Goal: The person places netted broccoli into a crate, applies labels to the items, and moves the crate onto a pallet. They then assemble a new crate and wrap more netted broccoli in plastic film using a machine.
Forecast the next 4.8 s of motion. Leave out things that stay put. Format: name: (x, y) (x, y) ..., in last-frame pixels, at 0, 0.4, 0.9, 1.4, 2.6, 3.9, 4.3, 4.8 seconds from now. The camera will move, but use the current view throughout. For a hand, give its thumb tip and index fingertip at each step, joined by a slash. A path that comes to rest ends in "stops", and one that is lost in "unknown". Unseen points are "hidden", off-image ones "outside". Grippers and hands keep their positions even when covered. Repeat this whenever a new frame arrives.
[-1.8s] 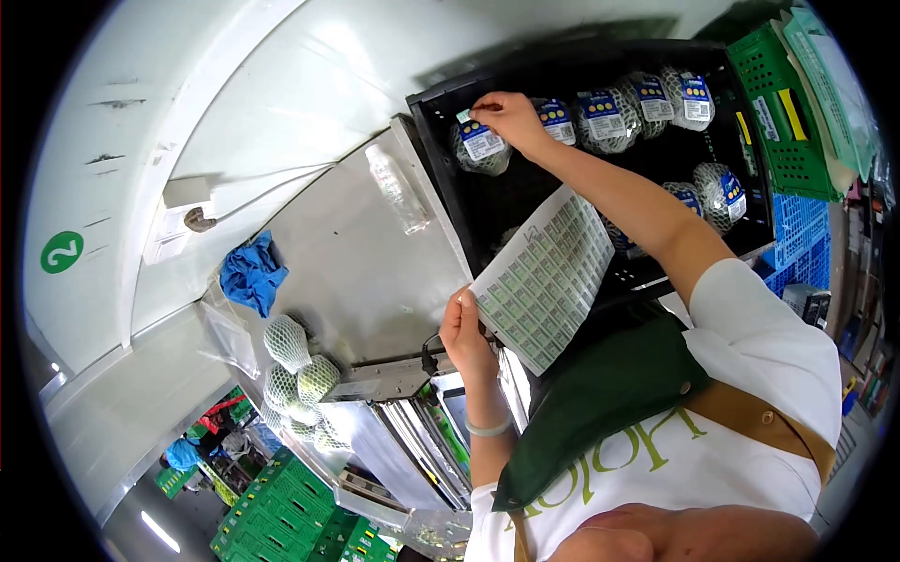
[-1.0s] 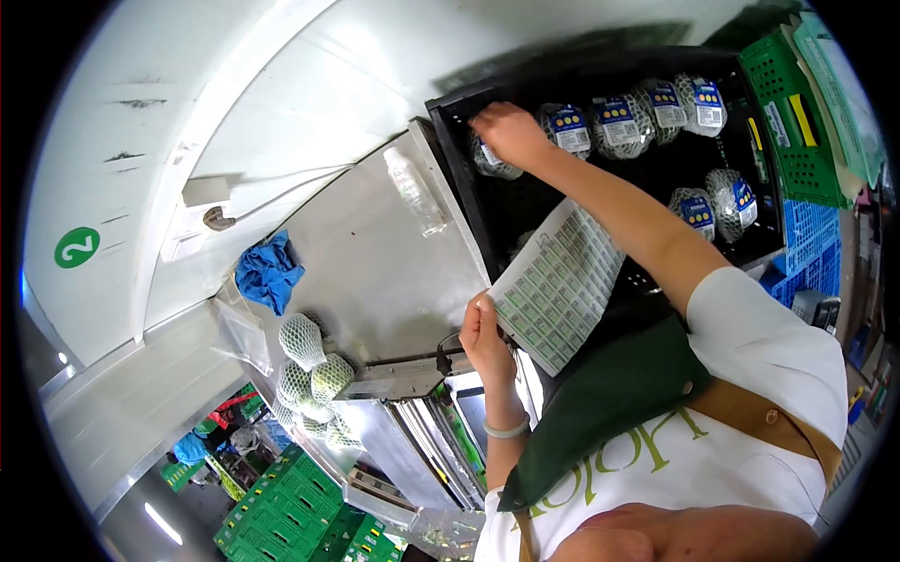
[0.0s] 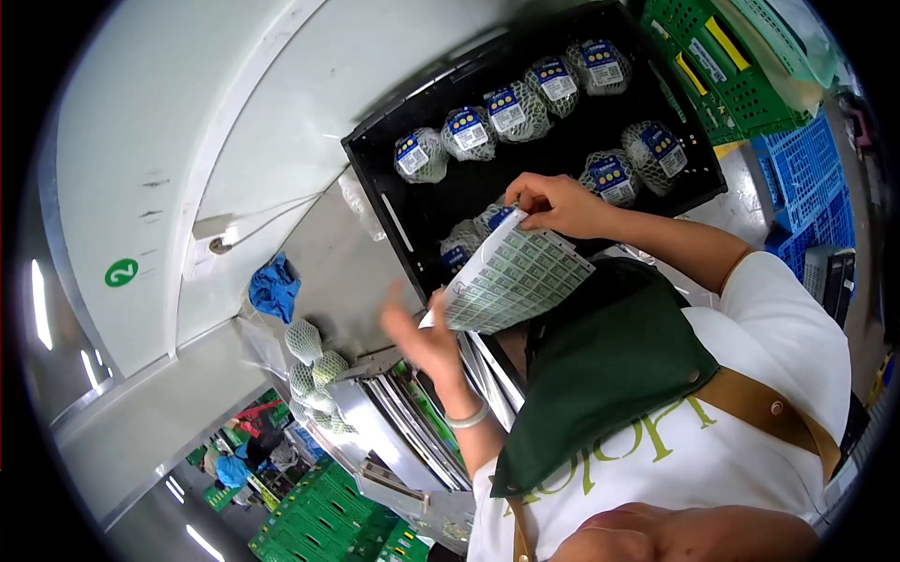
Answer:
sheet of small green stickers: (516, 277) (540, 293) (564, 288) (561, 297) (543, 299) (522, 328) (499, 329) (490, 342)
left hand: (435, 295)/(402, 286) (520, 277)/(508, 273) (535, 276)/(530, 272) (545, 266)/(536, 265) (526, 268)/(520, 267) (486, 284)/(481, 278) (452, 314)/(447, 309) (426, 346)/(422, 340)
right hand: (524, 228)/(513, 204) (551, 244)/(538, 218) (567, 252)/(558, 235) (577, 244)/(582, 225) (598, 156)/(597, 142) (523, 275)/(514, 269) (541, 194)/(546, 189) (488, 220)/(489, 209)

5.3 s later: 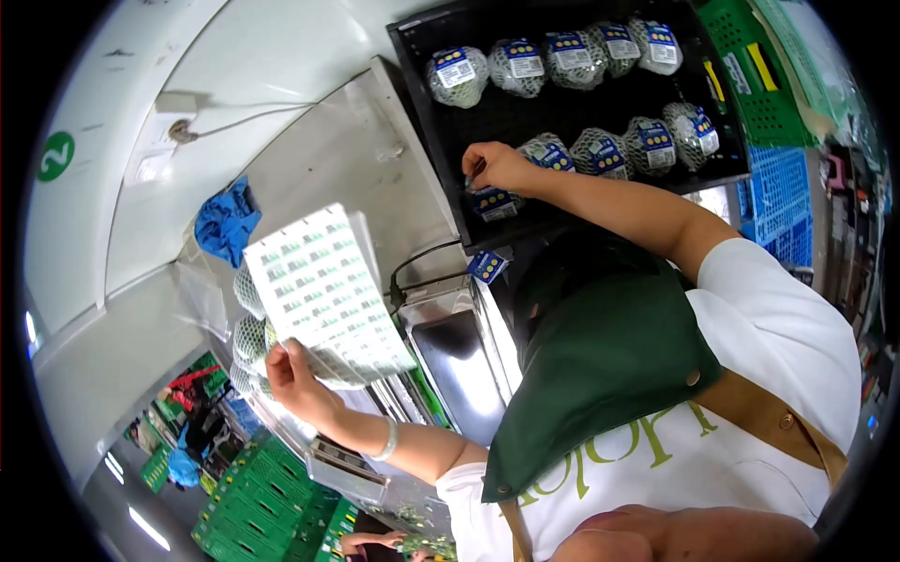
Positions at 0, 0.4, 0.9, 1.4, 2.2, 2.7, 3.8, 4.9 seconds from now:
sheet of small green stickers: (323, 295) (322, 285) (366, 216) stops
strip of blue and white labels: (487, 266) (487, 266) (491, 263) (573, 346) (615, 387) (596, 354) (548, 316) (501, 262)
left hand: (290, 344)/(287, 343) (289, 338)/(288, 339) (397, 370)/(377, 369) (594, 379)/(580, 343) (581, 392)/(587, 367) (647, 377)/(624, 361) (583, 351)/(585, 338) (339, 474)/(325, 475)
right hand: (472, 188)/(466, 173) (482, 180)/(471, 173) (513, 275)/(500, 255) (615, 355)/(581, 352) (658, 400)/(645, 393) (656, 342)/(645, 335) (581, 327)/(576, 325) (542, 291)/(537, 282)

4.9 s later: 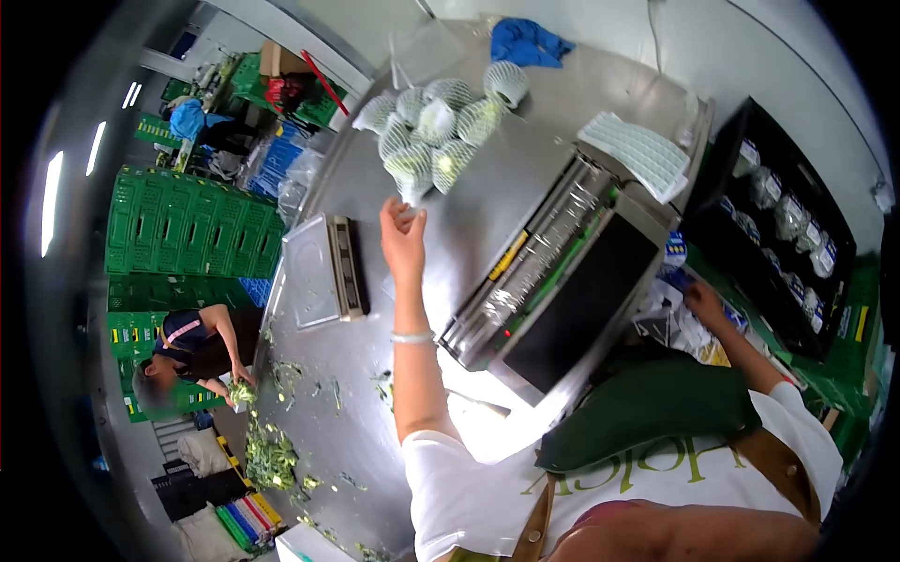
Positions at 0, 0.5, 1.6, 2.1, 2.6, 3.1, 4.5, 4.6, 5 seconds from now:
broccoli in white foam net: (409, 171) (413, 169) (455, 205) (457, 208) (460, 212) (458, 211) (471, 228) stops
clear plastic wrapping film: hidden hidden hidden hidden hidden hidden (543, 258) (543, 257) (465, 207)
left hand: (424, 211)/(400, 200) (409, 159)/(398, 170) (452, 223)/(428, 220) (454, 214)/(429, 212) (454, 215)/(427, 211) (454, 217)/(426, 212) (489, 308)/(483, 317) (489, 301)/(484, 310) (366, 300)/(371, 298)
right hand: (686, 300)/(687, 293) (657, 311)/(655, 304) (431, 171)/(426, 138) (476, 117)/(469, 94) (430, 119)/(419, 100) (484, 196)/(457, 176) (571, 201)/(580, 191) (567, 201)/(575, 194) (514, 105)/(509, 113)

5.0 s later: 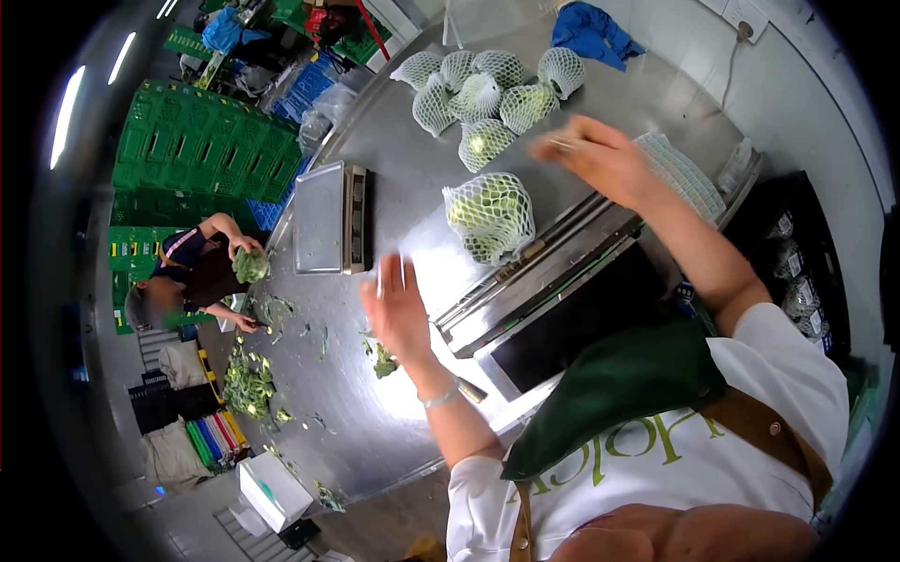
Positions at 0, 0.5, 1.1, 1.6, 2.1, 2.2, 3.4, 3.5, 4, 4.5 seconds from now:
broccoli in white foam net: (491, 216) (506, 225) (585, 328) (589, 331) (598, 342) (619, 369) (679, 418) (707, 405) (795, 274) (764, 240)
clear plastic wrapping film: (492, 232) (508, 231) (583, 317) (590, 332) (598, 344) (617, 373) (702, 420) (733, 406) (806, 275) (766, 239)
left hand: (372, 296)/(377, 292) (511, 258)/(469, 219) (550, 342)/(569, 340) (518, 361)/(536, 371) (590, 350)/(583, 334) (595, 373)/(591, 364) (677, 340)/(690, 351) (708, 318)/(720, 330) (792, 269)/(786, 254) (747, 264)/(749, 250)
right hand: (573, 136)/(565, 142) (532, 223)/(522, 181) (621, 325)/(642, 318) (633, 273)/(645, 287) (601, 308)/(598, 313) (599, 334)/(598, 345) (738, 387)/(733, 366) (784, 377)/(761, 352) (813, 304)/(832, 274) (759, 259)/(781, 239)

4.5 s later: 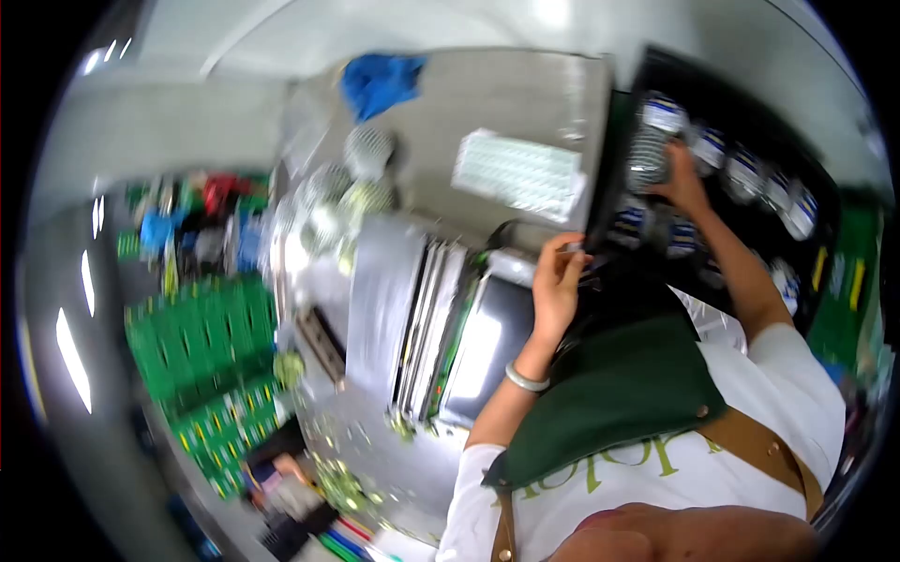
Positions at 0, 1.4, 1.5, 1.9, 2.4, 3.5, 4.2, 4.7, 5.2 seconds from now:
broccoli in white foam net: hidden (352, 331) (355, 332) (353, 340) (353, 340) (407, 403) (497, 356) (505, 444) (532, 434)
clear plastic wrapping film: hidden hidden hidden (412, 348) (344, 397) (406, 396) (496, 357) (501, 448) (533, 440)
left hand: (579, 256)/(577, 237) (351, 346)/(333, 330) (358, 351)/(333, 335) (401, 395)/(400, 401) (338, 439)/(344, 432) (391, 412)/(425, 392) (465, 379)/(470, 387) (470, 406)/(472, 406) (519, 373)/(532, 364)
right hand: (652, 186)/(667, 144) (410, 276)/(389, 259) (387, 332)/(353, 312) (417, 286)/(414, 268) (345, 328)/(359, 332) (416, 397)/(425, 377) (501, 308)/(507, 303) (466, 417)/(481, 419) (517, 425)/(523, 408)

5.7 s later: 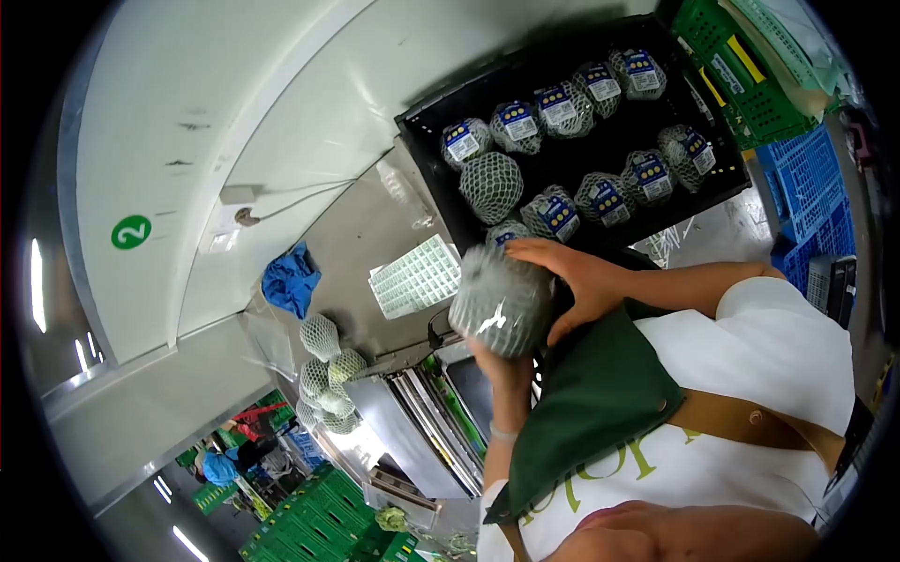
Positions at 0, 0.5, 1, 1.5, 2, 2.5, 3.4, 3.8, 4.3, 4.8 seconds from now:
broccoli in white foam net: (491, 185) (476, 169) (464, 185) (409, 323) hidden hidden hidden hidden hidden hidden
broccoli in white foam net: (502, 299) (534, 163) (534, 165) (529, 176) (529, 176) (529, 176) (529, 176) hidden hidden hidden
broccoli in white foam net: (338, 419) (338, 419) (338, 419) (338, 419) (332, 416) (377, 459) (405, 449) (405, 449) (405, 456) (479, 441)
clear plastic wrapping film: (502, 299) (533, 162) (532, 166) hidden hidden hidden hidden hidden hidden hidden
clear plastic wrapping film: hidden hidden hidden hidden hidden hidden (444, 442) (382, 485) (404, 465) (471, 458)
left hand: (474, 314)/(484, 284) (492, 193)/(494, 160) (501, 203)/(492, 179) (356, 445)/(337, 455) (343, 420)/(323, 423) (383, 475)/(378, 467) (462, 473)/(468, 475) (387, 514)/(390, 510) (423, 468)/(394, 477) (470, 474)/(488, 449)
right hand: (547, 333)/(514, 256) (542, 166)/(547, 129) (563, 183)/(534, 136) (444, 384)/(429, 385) (393, 400)/(384, 403) (383, 464)/(352, 449) (414, 408)/(417, 400) (343, 455)/(348, 451) (412, 459)/(383, 445) (463, 446)/(459, 436)

